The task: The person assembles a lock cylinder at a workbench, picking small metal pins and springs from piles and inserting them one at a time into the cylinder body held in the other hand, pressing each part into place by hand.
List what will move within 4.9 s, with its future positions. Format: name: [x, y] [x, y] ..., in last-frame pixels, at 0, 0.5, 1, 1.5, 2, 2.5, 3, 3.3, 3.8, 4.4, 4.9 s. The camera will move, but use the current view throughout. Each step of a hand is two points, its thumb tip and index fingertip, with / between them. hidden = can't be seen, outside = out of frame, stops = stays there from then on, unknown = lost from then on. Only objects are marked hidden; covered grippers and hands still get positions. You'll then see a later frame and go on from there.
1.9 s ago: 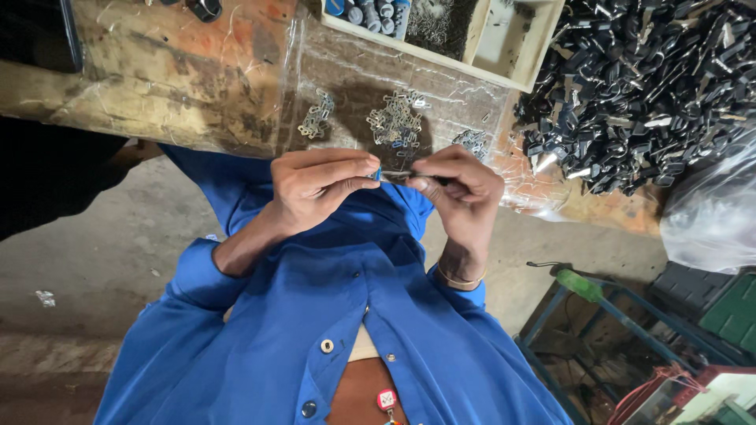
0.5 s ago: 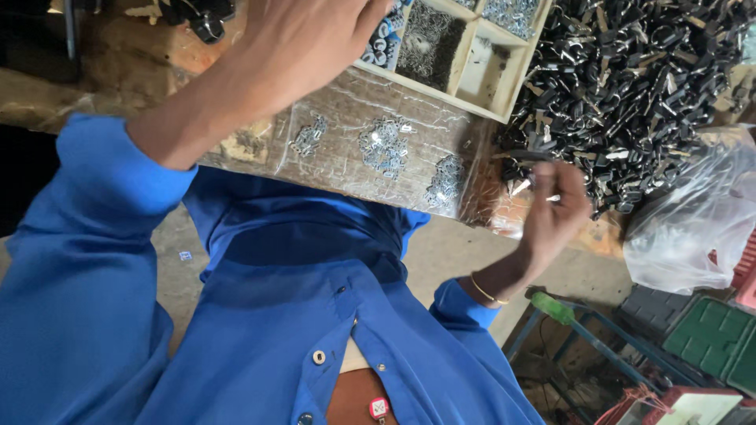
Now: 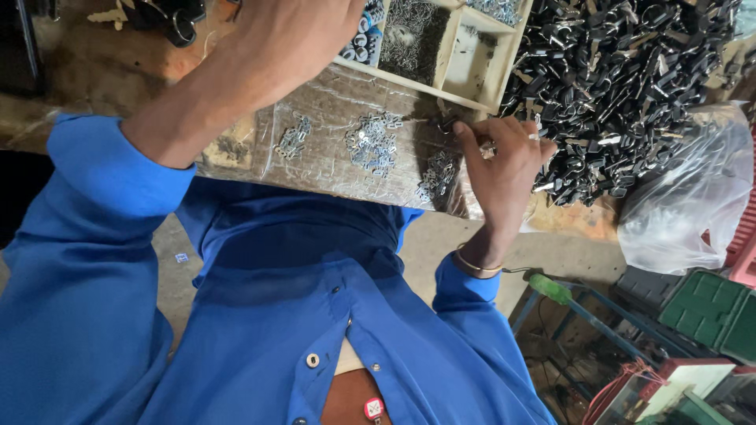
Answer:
metal lock cylinder with blue cap: hidden [409, 2] outside outside outside outside outside outside [415, 1] [416, 1] [427, 2]
right hand: [457, 126]/[470, 132] [419, 59]/[429, 46] [423, 15]/[438, 5] outside outside outside outside [428, 1]/outside [426, 5]/outside [429, 9]/outside outside

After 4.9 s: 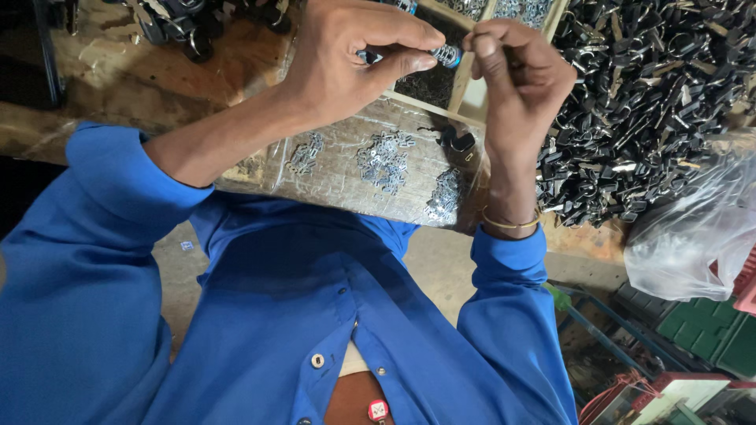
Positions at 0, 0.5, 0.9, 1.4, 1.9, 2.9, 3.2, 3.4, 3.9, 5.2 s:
metal lock cylinder with blue cap: [445, 56] [436, 58] [439, 59] [444, 56] [441, 56] [442, 54] [443, 58] [444, 67] [437, 69] [357, 215]
left hand: [428, 60]/[436, 39] [428, 66]/[430, 47] [427, 64]/[430, 49] [426, 63]/[429, 45] [427, 62]/[427, 47] [423, 62]/[424, 44] [425, 66]/[426, 49] [425, 73]/[424, 57] [423, 74]/[424, 61] [342, 221]/[341, 208]
right hand: [477, 43]/[477, 33] [448, 58]/[450, 48] [450, 53]/[457, 47] [458, 50]/[456, 40] [459, 57]/[455, 42] [455, 59]/[460, 45] [467, 51]/[479, 40] [464, 61]/[464, 48] [450, 74]/[451, 59] [433, 192]/[445, 186]

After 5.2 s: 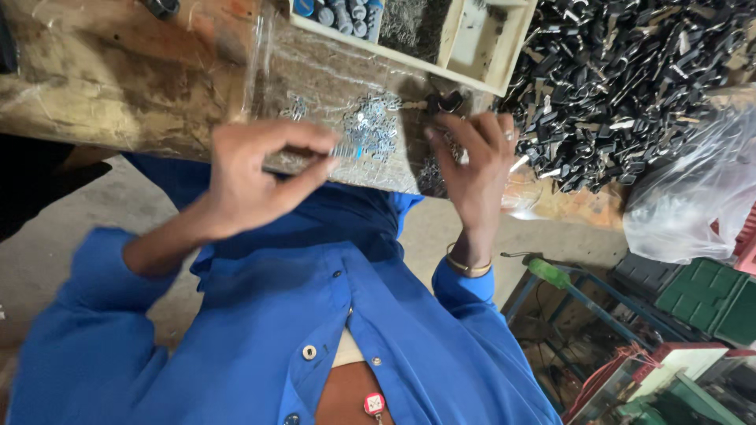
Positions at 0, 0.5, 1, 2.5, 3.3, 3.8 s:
metal lock cylinder with blue cap: [347, 151] [335, 189] [336, 176] [332, 155] [334, 159] [348, 163]
left hand: [332, 159]/[330, 142] [325, 196]/[323, 181] [327, 188]/[323, 172] [323, 169]/[318, 157] [328, 174]/[322, 159] [340, 179]/[334, 165]
right hand: [429, 135]/[442, 127] [384, 205]/[408, 176] [378, 203]/[382, 199] [342, 162]/[351, 151] [375, 165]/[371, 155] [358, 173]/[381, 163]

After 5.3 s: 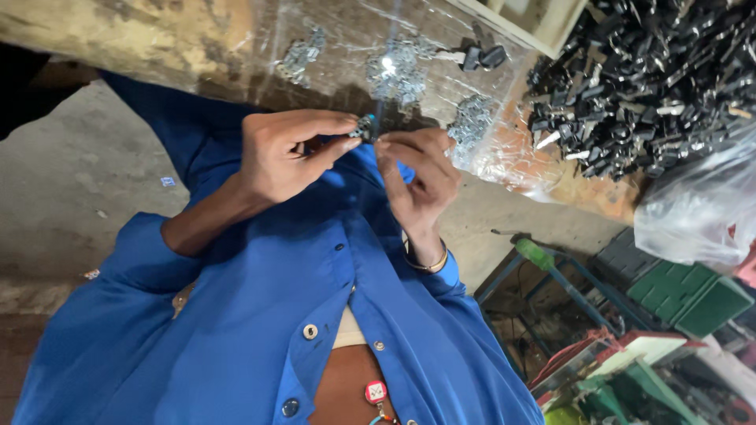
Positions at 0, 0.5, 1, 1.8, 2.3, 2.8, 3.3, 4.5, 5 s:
metal lock cylinder with blue cap: [363, 126] [367, 123] [306, 95] [333, 104] [337, 105] [333, 112] [299, 92] [311, 102] [333, 124]
left hand: [352, 143]/[350, 121] [350, 142]/[351, 126] [297, 115]/[291, 95] [327, 125]/[317, 104] [324, 124]/[318, 109] [323, 130]/[319, 112] [293, 111]/[282, 90] [304, 120]/[293, 98] [325, 137]/[320, 121]
right hand: [379, 150]/[387, 145] [373, 137]/[393, 129] [331, 125]/[338, 87] [354, 113]/[360, 108] [339, 117]/[353, 114] [344, 126]/[337, 115] [337, 91]/[347, 48] [338, 129]/[343, 117] [346, 124]/[344, 112]

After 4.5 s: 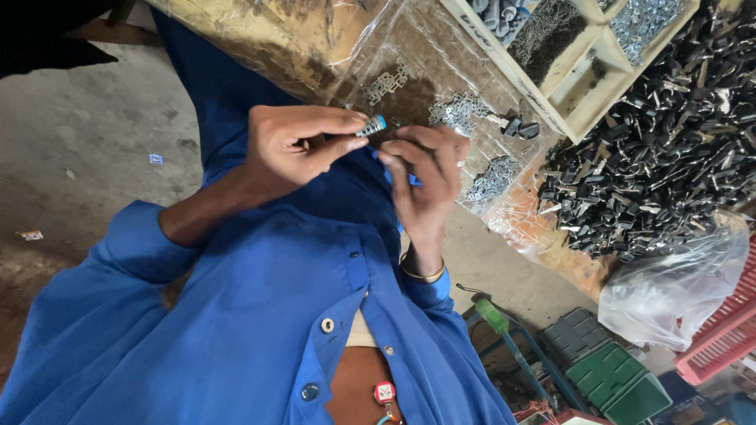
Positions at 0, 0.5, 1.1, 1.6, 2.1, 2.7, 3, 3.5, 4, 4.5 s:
metal lock cylinder with blue cap: [371, 126] [383, 149] [374, 133] [384, 138] [374, 134] [368, 134] [373, 136] [382, 140] [362, 120] [389, 142]
left hand: [359, 139]/[357, 119] [373, 158]/[374, 143] [363, 144]/[361, 126] [374, 152]/[373, 132] [362, 144]/[362, 129] [357, 146]/[354, 131] [361, 148]/[358, 132] [366, 154]/[368, 137] [350, 133]/[349, 118] [372, 159]/[375, 142]
right hand: [382, 154]/[392, 145] [391, 152]/[394, 142] [389, 164]/[396, 155] [402, 152]/[407, 145] [380, 148]/[390, 131] [374, 169]/[411, 132] [387, 166]/[394, 158] [385, 155]/[401, 141] [373, 160]/[381, 148] [387, 158]/[403, 149]

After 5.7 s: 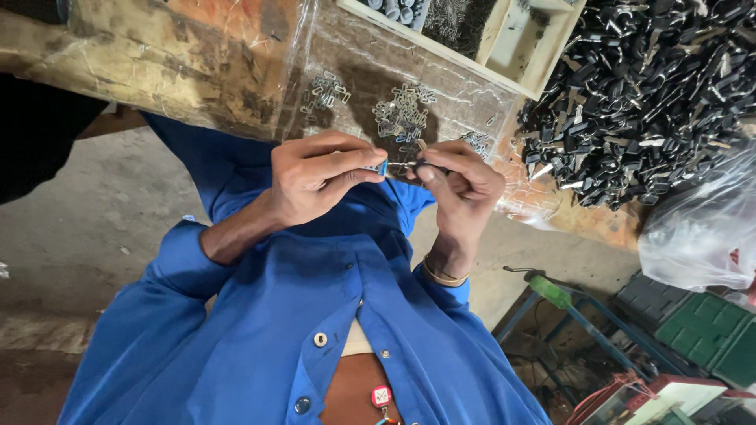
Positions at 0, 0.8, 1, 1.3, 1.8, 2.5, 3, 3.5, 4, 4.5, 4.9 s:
black-headed keys on a ring: hidden hidden hidden [580, 162] [538, 115] [471, 94] stops
left hand: [374, 172]/[380, 151] [377, 213]/[382, 182] [387, 174]/[390, 155] [407, 17]/outside outside outside outside outside outside outside outside
right hand: [424, 173]/[433, 156] [596, 126]/[653, 132] [604, 122]/[636, 109] [574, 144]/[589, 134] [536, 112]/[550, 106] [505, 58]/[507, 38] outside outside outside outside outside

